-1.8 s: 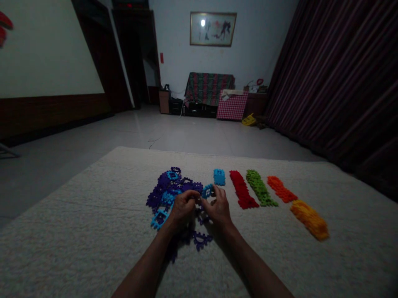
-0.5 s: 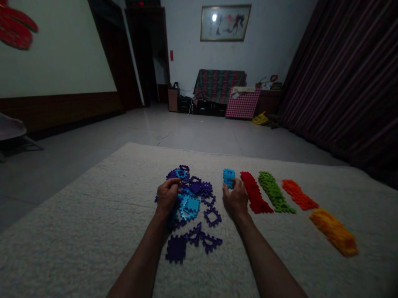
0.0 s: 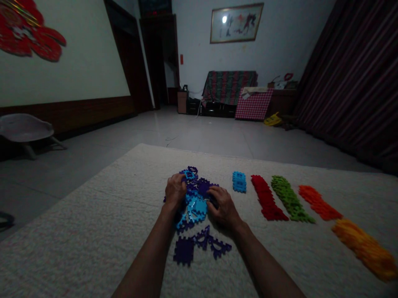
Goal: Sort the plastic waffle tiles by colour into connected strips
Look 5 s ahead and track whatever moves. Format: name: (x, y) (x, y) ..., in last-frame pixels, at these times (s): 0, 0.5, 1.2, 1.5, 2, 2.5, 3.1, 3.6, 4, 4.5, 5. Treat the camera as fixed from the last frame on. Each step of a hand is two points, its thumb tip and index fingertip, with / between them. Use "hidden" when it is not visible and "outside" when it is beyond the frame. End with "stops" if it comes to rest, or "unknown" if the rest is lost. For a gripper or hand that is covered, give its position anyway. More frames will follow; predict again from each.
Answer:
light blue open waffle tile: (190, 175) (195, 177) (213, 188) (211, 187) (212, 191) (239, 188) stops
light blue solid square tile: (200, 207) (200, 207) (200, 207) (200, 207) (200, 207) (200, 207) (200, 207) (200, 207) (200, 207) (200, 207) (195, 198)
left hand: (182, 182)/(187, 176) (192, 181)/(196, 179) (211, 185)/(214, 184) (208, 186)/(214, 181) (210, 187)/(217, 182) (207, 181)/(207, 172) (207, 181)/(209, 176) (202, 178)/(204, 173) (187, 185)/(190, 181) (187, 201)/(194, 192) (189, 187)/(192, 183)
right hand: (209, 202)/(206, 194) (211, 201)/(207, 196) (219, 189)/(213, 188) (213, 193)/(212, 193) (211, 198)/(213, 188) (232, 190)/(243, 181) (236, 190)/(246, 184) (235, 191)/(246, 184) (229, 196)/(227, 190) (209, 216)/(200, 206) (213, 204)/(206, 200)

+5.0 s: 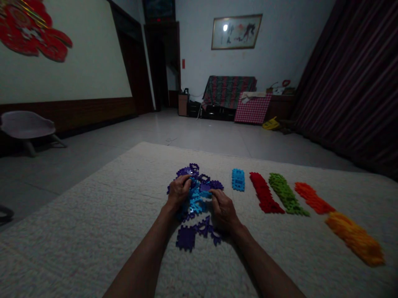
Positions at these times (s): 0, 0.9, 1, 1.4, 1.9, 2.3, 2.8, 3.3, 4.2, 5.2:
light blue solid square tile: (196, 191) (213, 187) (214, 187) (215, 188) (238, 185) stops
purple solid square tile: (205, 188) (205, 188) (205, 188) (205, 188) (205, 188) (205, 188) (205, 188) (206, 196) (216, 214) (216, 214)
left hand: (190, 181)/(193, 177) (208, 192)/(209, 193) (209, 192)/(209, 193) (211, 194)/(209, 196) (209, 187)/(209, 186) (201, 182)/(201, 181) (192, 180)/(194, 178) (195, 189)/(196, 189) (195, 190)/(194, 193) (195, 190)/(194, 192)
right hand: (214, 196)/(207, 193) (213, 194)/(219, 183) (212, 195)/(218, 183) (212, 196)/(218, 182) (231, 188)/(243, 181) (233, 189)/(245, 185) (232, 187)/(238, 180) (210, 198)/(207, 196) (216, 189)/(215, 185) (208, 189)/(206, 181)

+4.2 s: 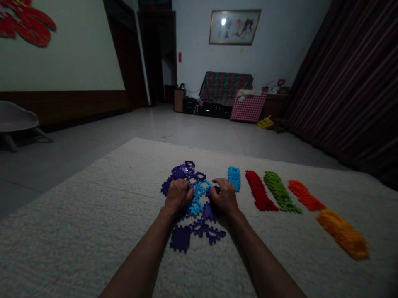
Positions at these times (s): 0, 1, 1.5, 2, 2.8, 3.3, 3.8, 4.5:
light blue square frame tile: (206, 187) (203, 180) (205, 179) (230, 194) (229, 197) (235, 187) stops
left hand: (191, 188)/(190, 191) (191, 188)/(190, 190) (191, 188)/(190, 190) (191, 188)/(190, 191) (191, 188)/(190, 191) (191, 188)/(190, 191) (191, 188)/(190, 191) (187, 184)/(192, 182)
right hand: (212, 187)/(211, 183) (204, 187)/(202, 179) (208, 176)/(207, 174) (236, 192)/(235, 193) (227, 201)/(229, 192) (231, 185)/(239, 179) (230, 185)/(241, 180) (218, 198)/(216, 192)

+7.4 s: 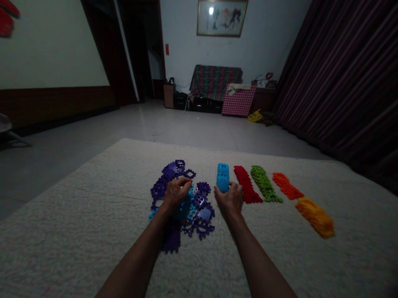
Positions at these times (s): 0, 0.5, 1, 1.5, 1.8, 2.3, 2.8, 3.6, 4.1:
light blue open waffle tile: hidden (189, 190) (184, 190) (198, 189) (199, 191) (198, 194) (197, 196) (223, 190) (223, 189)
left hand: (190, 183)/(193, 183) (184, 188)/(186, 186) (181, 197)/(182, 189) (195, 196)/(199, 178) (194, 186)/(195, 183) (193, 186)/(196, 184) (195, 186)/(197, 184) (190, 183)/(193, 181) (190, 183)/(193, 181)
right hand: (217, 186)/(228, 182) (215, 188)/(215, 185) (200, 198)/(199, 194) (203, 191)/(204, 185) (205, 190)/(205, 185) (200, 202)/(198, 187) (195, 203)/(195, 187) (219, 189)/(228, 184) (218, 187)/(229, 183)

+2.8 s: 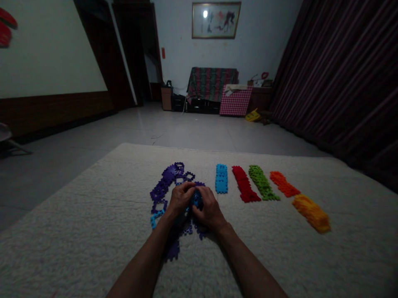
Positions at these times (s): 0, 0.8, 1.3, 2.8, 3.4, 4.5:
light blue open waffle tile: (196, 198) (221, 190) (222, 190) (221, 192) (221, 192) hidden
light blue open waffle tile: hidden hidden hidden (190, 200) (199, 206) (219, 194)
left hand: (195, 188)/(196, 186) (189, 185)/(192, 183) (189, 185)/(192, 183) (187, 209)/(187, 190) (192, 202)/(191, 190) (190, 198)/(190, 190)
right hand: (195, 205)/(194, 188) (218, 190)/(227, 184) (217, 187)/(227, 183) (204, 211)/(203, 204) (207, 207)/(206, 201) (213, 198)/(223, 190)

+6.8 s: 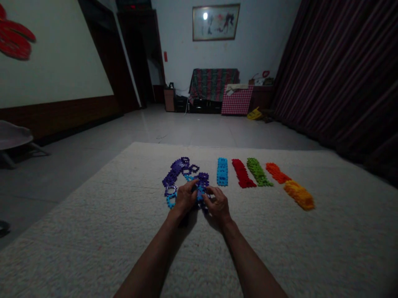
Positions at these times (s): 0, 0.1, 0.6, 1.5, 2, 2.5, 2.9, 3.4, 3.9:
light blue waffle tile: (201, 192) (203, 192) (213, 187) (222, 183) (222, 184) (222, 184) (222, 184) (222, 184) hidden
light blue cut-out waffle tile: (171, 201) (171, 201) (171, 201) (171, 201) (171, 201) (177, 197) (182, 193) (206, 187) (222, 186)
left hand: (195, 191)/(199, 180) (197, 192)/(202, 181) (198, 190)/(200, 181) (193, 187)/(198, 183) (174, 184)/(177, 179) unknown
right hand: (205, 194)/(205, 190) (204, 195)/(204, 190) (215, 187)/(214, 185) (227, 181)/(227, 179) (229, 185)/(227, 180) (208, 193)/(206, 190) (207, 192)/(204, 190) (207, 190)/(207, 188) (226, 185)/(226, 183)

